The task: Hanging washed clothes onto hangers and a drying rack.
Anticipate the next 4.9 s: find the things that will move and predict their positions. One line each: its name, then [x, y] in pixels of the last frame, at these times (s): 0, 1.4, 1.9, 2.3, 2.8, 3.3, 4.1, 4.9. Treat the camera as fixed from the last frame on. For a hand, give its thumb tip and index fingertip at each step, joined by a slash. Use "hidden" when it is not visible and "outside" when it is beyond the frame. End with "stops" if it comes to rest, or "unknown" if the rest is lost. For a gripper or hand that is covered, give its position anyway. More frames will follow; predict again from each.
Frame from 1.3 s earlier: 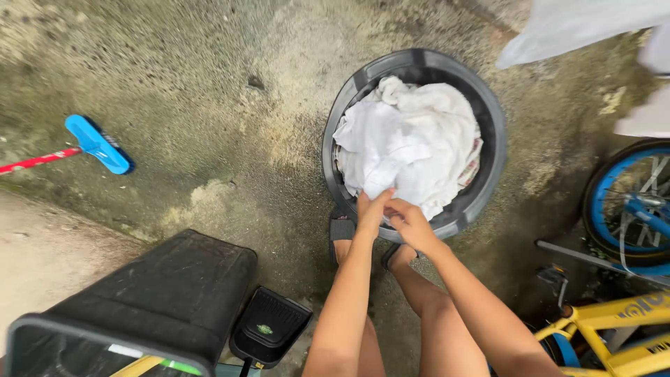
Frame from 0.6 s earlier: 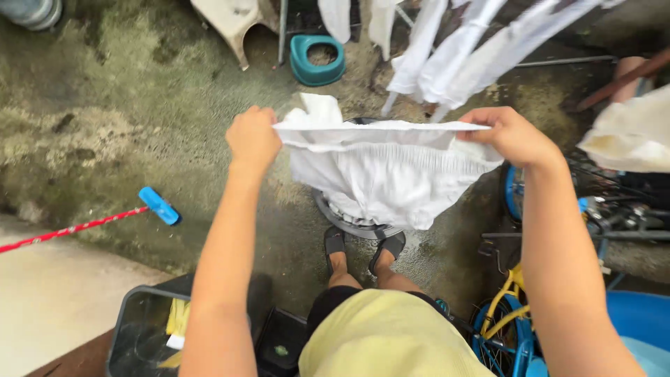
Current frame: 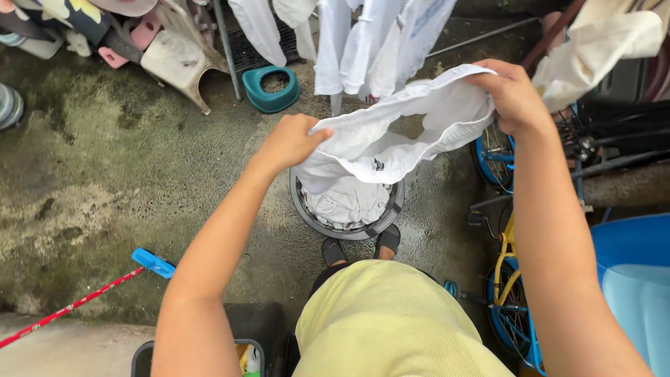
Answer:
white shorts: [396, 131] [385, 157] [376, 178] [373, 222] [358, 181] [366, 148] [482, 132] [463, 175]
left hand: [329, 140]/[324, 131] [359, 215]/[368, 218] [270, 191]/[286, 177] [417, 216]/[441, 227] [270, 134]/[301, 129] [426, 117]/[448, 134] [388, 93]/[369, 93] [448, 75]/[480, 42]
right hand: [470, 76]/[462, 72] [380, 147]/[359, 145] [489, 147]/[474, 137] [342, 188]/[335, 188] [409, 169]/[392, 161] [414, 168]/[448, 124] [666, 108]/outside [604, 210]/[601, 198]

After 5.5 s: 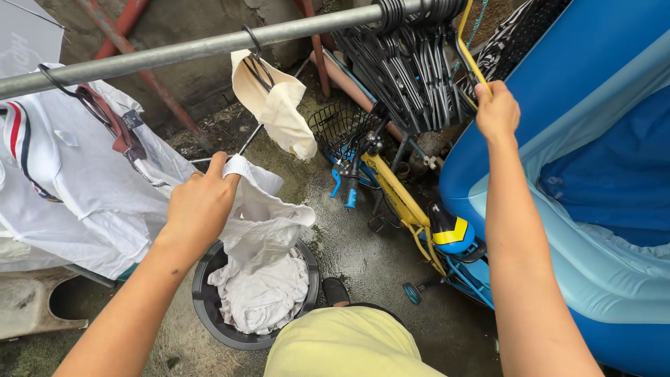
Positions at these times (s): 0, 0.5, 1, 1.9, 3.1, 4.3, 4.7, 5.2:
white shorts: [262, 218] [276, 233] [258, 212] [219, 249] [181, 314] [396, 264] [438, 248] [397, 184]
yellow plastic hanger: [469, 58] [540, 65] [398, 186] [330, 160] [159, 274] [369, 190] [433, 174] [389, 98]
left hand: [217, 198]/[228, 177] [223, 198]/[240, 179] [237, 183]/[240, 165] [208, 184]/[203, 178] [96, 313]/[83, 318] [294, 178]/[288, 156] [386, 153]/[363, 126] [360, 92]/[346, 75]
right hand: [479, 84]/[485, 90] [603, 111]/[601, 109] [520, 211]/[510, 211] [413, 163]/[412, 160] [282, 219]/[266, 205] [436, 225]/[426, 217] [480, 226]/[470, 215] [411, 137]/[401, 125]

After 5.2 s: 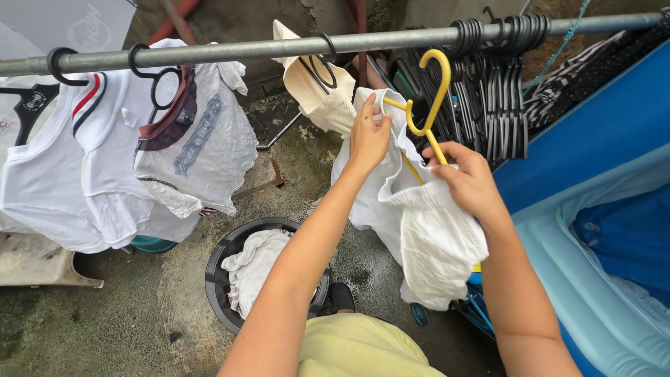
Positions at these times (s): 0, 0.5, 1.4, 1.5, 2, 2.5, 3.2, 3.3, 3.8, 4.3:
white shorts: [414, 215] [384, 198] [328, 163] [335, 171] [340, 190] [324, 148] [315, 160] stops
yellow plastic hanger: [417, 131] [397, 121] [361, 93] [367, 110] [376, 139] [352, 87] [371, 92] stops
cream garment on a black hanger: [317, 89] [325, 79] [263, 91] [271, 93] [252, 114] stops
white towel: [256, 267] [256, 267] [256, 267] [256, 267] [256, 267] [256, 267] [256, 267] [256, 267] [256, 267] [279, 253]
left hand: [387, 115]/[375, 96] [322, 119]/[318, 95] [301, 129]/[300, 108] [331, 118]/[327, 96] [351, 105]/[350, 88] [342, 96]/[332, 66] [338, 167]/[331, 146] [329, 186]/[325, 169] [275, 302]/[274, 297] [301, 322]/[300, 319]
right hand: [433, 169]/[425, 155] [414, 160]/[407, 148] [376, 137]/[370, 122] [382, 156]/[377, 139] [383, 185]/[377, 163] [357, 125]/[353, 110] [387, 139]/[402, 119] [375, 155]/[378, 143] [301, 268]/[299, 266] [317, 288]/[317, 284]

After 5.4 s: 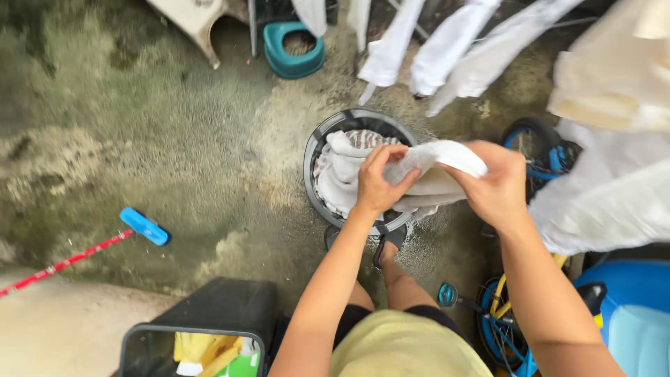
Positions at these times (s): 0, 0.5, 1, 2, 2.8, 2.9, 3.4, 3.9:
white towel: [408, 176] [482, 186] [405, 169] [431, 185] [526, 161] [510, 158] [474, 177] [494, 154]
left hand: [410, 163]/[400, 148] [349, 149]/[357, 136] [349, 101]/[360, 91] [447, 141]/[445, 131] [350, 150]/[348, 149] [349, 141]/[348, 139] [474, 149]/[471, 126] [361, 100]/[353, 83]
right hand: [443, 163]/[450, 155] [644, 149]/[659, 138] [506, 157]/[501, 141] [462, 163]/[463, 154] outside outside [548, 118]/[532, 116] [651, 139]/[644, 124]

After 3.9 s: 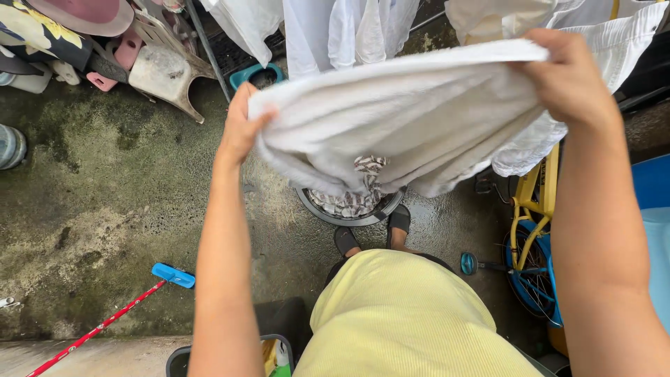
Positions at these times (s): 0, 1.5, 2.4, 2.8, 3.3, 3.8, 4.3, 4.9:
white towel: [393, 120] [338, 158] [341, 131] [325, 121] [348, 111] [328, 64] [340, 92] [313, 117]
black plastic hanger: hidden outside [466, 179] [332, 177] [386, 51] outside [391, 16] [349, 50]
left hand: [274, 110]/[267, 99] [320, 129]/[324, 116] [350, 89]/[355, 80] [287, 86]/[300, 74] outside [318, 198]/[356, 137] [270, 107]/[212, 77] [232, 98]/[190, 97]
right hand: [502, 70]/[493, 61] outside [577, 186]/[563, 175] [399, 135]/[393, 130] [453, 52]/[460, 36] outside [434, 23]/[444, 4] [434, 67]/[424, 21]

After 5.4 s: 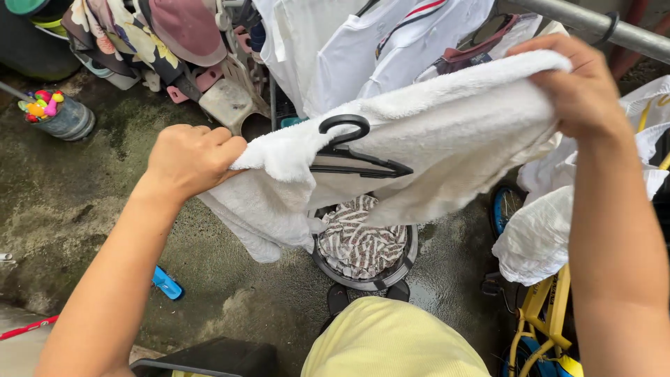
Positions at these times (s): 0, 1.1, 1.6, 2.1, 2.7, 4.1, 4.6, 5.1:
white towel: [387, 147] [430, 160] [401, 158] [406, 164] [426, 128] [416, 141] [451, 141] [488, 140]
black plastic hanger: [345, 157] [406, 108] [424, 178] [403, 119] [452, 18] [439, 81] hidden hidden
left hand: [248, 158]/[228, 151] [343, 135]/[335, 134] [291, 21]/[287, 32] outside/[343, 20] [363, 77]/[334, 54] [213, 30]/[207, 40] unknown
right hand: [529, 74]/[520, 58] [488, 107]/[484, 90] [502, 175]/[490, 160] [466, 117]/[482, 103] [483, 84]/[512, 69] [572, 76]/[556, 68] unknown

